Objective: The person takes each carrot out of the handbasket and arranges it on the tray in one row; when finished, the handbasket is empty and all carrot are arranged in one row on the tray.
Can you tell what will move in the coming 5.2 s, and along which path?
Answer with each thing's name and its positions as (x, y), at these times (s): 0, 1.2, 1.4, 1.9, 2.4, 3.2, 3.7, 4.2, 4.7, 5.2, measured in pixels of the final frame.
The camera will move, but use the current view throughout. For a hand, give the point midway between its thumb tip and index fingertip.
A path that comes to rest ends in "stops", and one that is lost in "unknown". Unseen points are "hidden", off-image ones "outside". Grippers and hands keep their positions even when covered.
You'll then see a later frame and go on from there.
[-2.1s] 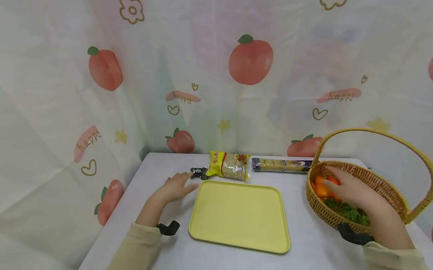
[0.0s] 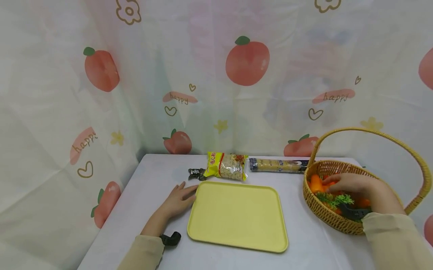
orange carrot with green leaves: (334, 190) (333, 184) (332, 182) (323, 175) (304, 172) (260, 181) (239, 189) (226, 194) (216, 198) (206, 201)
right hand: (331, 188) (336, 173) (334, 170) (329, 168) (311, 168) (266, 177) (248, 184) (233, 190) unknown

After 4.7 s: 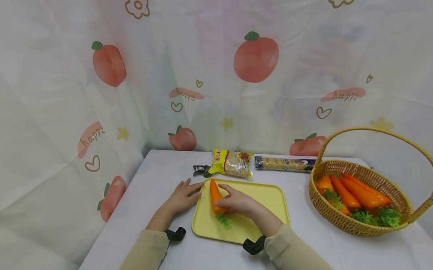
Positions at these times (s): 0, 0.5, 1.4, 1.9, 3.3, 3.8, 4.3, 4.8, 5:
orange carrot with green leaves: (221, 195) (211, 199) (207, 199) stops

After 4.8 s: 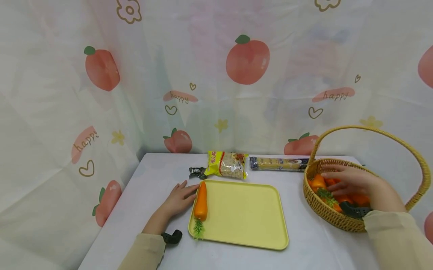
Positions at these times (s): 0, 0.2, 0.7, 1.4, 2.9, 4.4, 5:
orange carrot with green leaves: (317, 183) (317, 183) (317, 184) (317, 185) (319, 178) (253, 194) (234, 195)
right hand: (330, 172) (329, 173) (326, 175) (322, 176) (323, 168) (259, 184) (240, 186)

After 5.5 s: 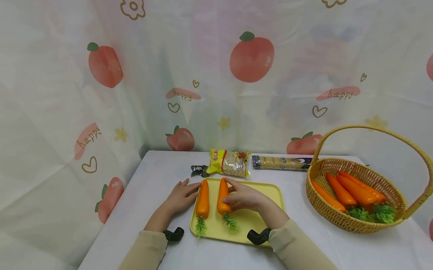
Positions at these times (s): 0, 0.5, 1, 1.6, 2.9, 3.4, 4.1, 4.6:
orange carrot with green leaves: (223, 197) (217, 199) (214, 201) stops
right hand: (230, 188) (224, 190) (223, 193) (223, 195) (273, 170) (314, 164) (331, 175) (330, 182)

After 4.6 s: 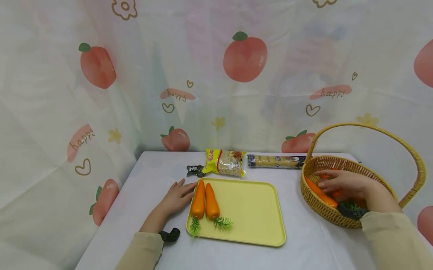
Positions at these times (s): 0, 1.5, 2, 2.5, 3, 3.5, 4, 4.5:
orange carrot with green leaves: (321, 194) (320, 189) (326, 183) (326, 175) (310, 176) (279, 184) (252, 192) (237, 196)
right hand: (324, 180) (321, 179) (330, 171) (333, 162) (317, 164) (286, 172) (259, 180) (243, 185)

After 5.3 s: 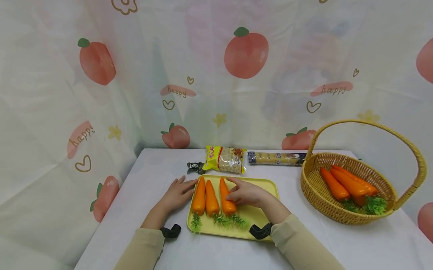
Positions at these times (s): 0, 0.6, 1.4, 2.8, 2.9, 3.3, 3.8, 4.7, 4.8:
right hand: (233, 187) (234, 189) (239, 185) (323, 157) (330, 158) (336, 163) (334, 162) (340, 172) (338, 173)

